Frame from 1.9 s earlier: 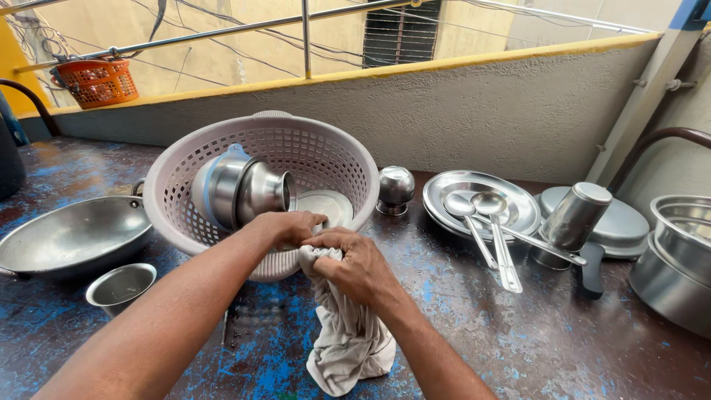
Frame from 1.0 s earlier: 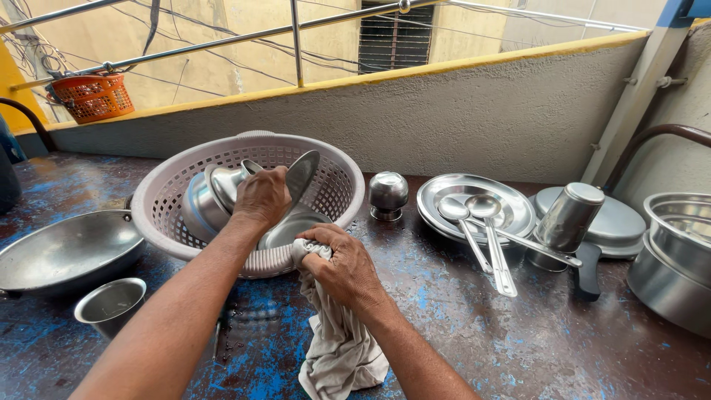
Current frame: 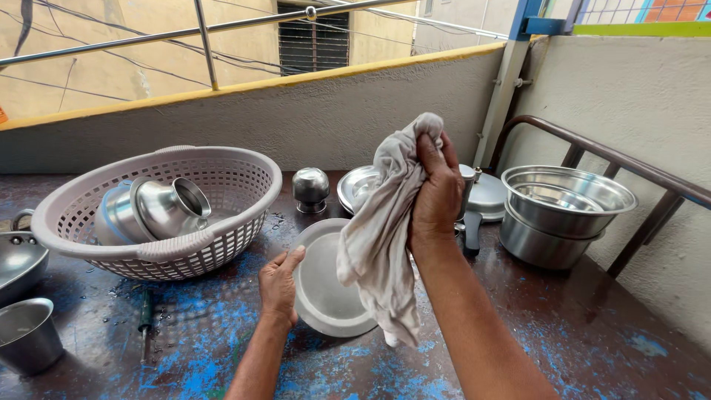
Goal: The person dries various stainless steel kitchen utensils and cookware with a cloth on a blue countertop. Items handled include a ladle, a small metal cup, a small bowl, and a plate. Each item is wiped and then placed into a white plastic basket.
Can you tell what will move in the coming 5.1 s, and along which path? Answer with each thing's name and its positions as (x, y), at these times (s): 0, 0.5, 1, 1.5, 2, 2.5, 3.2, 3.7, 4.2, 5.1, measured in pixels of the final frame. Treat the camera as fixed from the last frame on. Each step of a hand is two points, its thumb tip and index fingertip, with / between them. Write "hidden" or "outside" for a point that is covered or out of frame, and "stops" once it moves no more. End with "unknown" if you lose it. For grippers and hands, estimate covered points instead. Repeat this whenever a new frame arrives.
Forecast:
round flat metal plate: (338, 278) (336, 282) (322, 279) (364, 252) (391, 253) (390, 252) (377, 250) (348, 242) (344, 233) (350, 248)
off-white drying cloth: (387, 222) (350, 322) (318, 280) (347, 244) (355, 238) (383, 217) (341, 250) (330, 256) (349, 246) (328, 267)
left hand: (301, 251)/(307, 251) (305, 271)/(319, 265) (286, 253)/(303, 249) (337, 278)/(338, 250) (370, 281)/(378, 252) (363, 290)/(355, 243) (349, 279)/(352, 250) (292, 230)/(316, 228) (295, 237)/(320, 222) (284, 227)/(319, 226)
right hand: (432, 141)/(432, 123) (335, 344)/(333, 306) (306, 290)/(302, 267) (338, 271)/(337, 246) (355, 252)/(356, 232) (387, 231)/(386, 216) (352, 264)/(351, 248) (326, 283)/(325, 261) (339, 272)/(351, 247) (330, 292)/(322, 272)

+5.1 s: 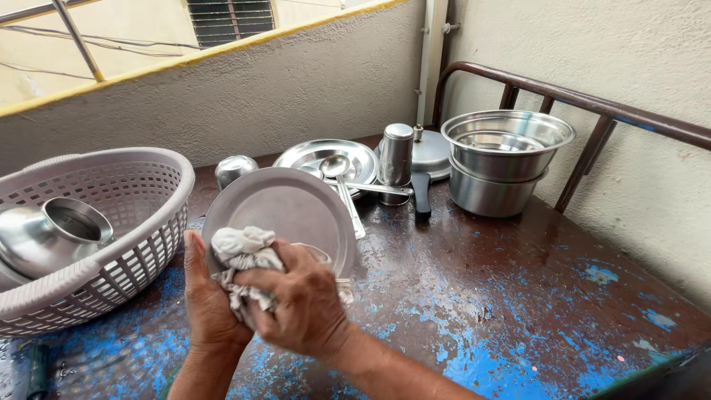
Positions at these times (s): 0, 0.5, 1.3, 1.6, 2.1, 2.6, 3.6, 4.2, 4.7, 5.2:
round flat metal plate: (279, 236) (303, 249) (292, 250) (277, 234) (300, 265) (310, 256) (312, 256) (312, 251) (310, 228) (322, 234)
off-white drying cloth: (250, 267) (246, 253) (226, 248) (249, 263) (280, 216) (277, 210) (337, 201) (346, 191) (254, 224) (284, 213)
left hand: (182, 229)/(234, 217) (185, 238)/(249, 220) (161, 232)/(223, 220) (193, 225)/(219, 222) (227, 228)/(263, 237) (235, 243)/(263, 240) (257, 245)/(276, 238) (256, 261)/(264, 221) (257, 268)/(251, 223) (282, 280)/(271, 230)
right hand: (259, 296)/(244, 274) (256, 280)/(237, 255) (223, 291)/(211, 268) (246, 312)/(229, 289) (272, 238)/(272, 225) (270, 236)/(274, 225) (324, 206)/(333, 195) (329, 199)/(345, 168) (256, 265)/(245, 238) (282, 247)/(281, 221)

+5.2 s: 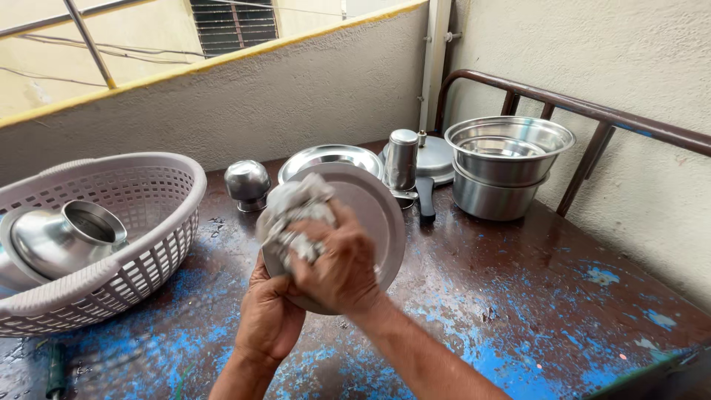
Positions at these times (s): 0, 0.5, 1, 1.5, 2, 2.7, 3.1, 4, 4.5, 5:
round flat metal plate: (333, 238) (339, 247) (333, 262) (307, 247) (311, 247) (293, 258) (270, 249) (275, 256) (274, 256) (281, 237)
off-white drying cloth: (298, 217) (346, 190) (351, 173) (355, 177) (286, 219) (261, 239) (299, 250) (323, 255) (353, 221) (356, 229)
left hand: (295, 282)/(284, 233) (301, 288)/(294, 235) (301, 292)/(301, 238) (272, 280)/(265, 232) (241, 235)/(271, 224) (204, 235)/(250, 224) (196, 234)/(227, 225) (198, 232)/(224, 223) (216, 242)/(236, 227) (206, 244)/(246, 236)
right hand: (296, 250)/(294, 225) (342, 209)/(352, 189) (342, 188)/(348, 176) (346, 188)/(354, 181) (282, 251)/(277, 229) (273, 266)/(266, 250) (306, 271)/(300, 260) (326, 271)/(316, 263) (352, 244)/(342, 199) (345, 203)/(353, 184)

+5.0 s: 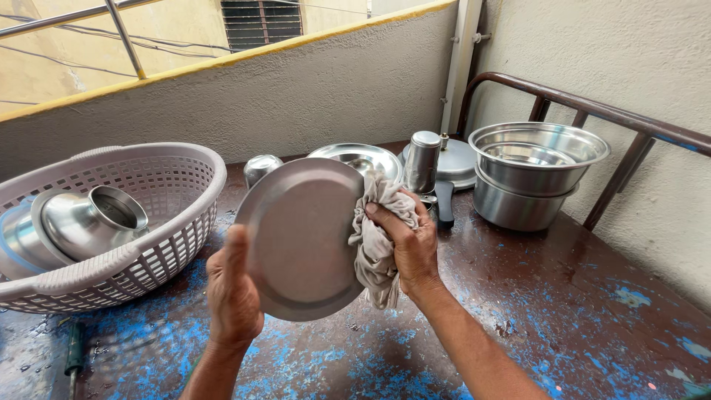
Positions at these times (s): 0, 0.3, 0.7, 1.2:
round flat metal plate: (306, 239) (293, 245) (320, 270) (326, 256)
off-white drying cloth: (381, 236) (294, 244) (332, 245) (274, 278)
left hand: (233, 241)/(271, 236) (225, 231)/(260, 243) (253, 238)/(293, 252) (223, 256)/(270, 263)
right hand: (372, 208)/(380, 190) (308, 266)/(300, 237) (315, 270)/(304, 241) (290, 296)/(279, 265)

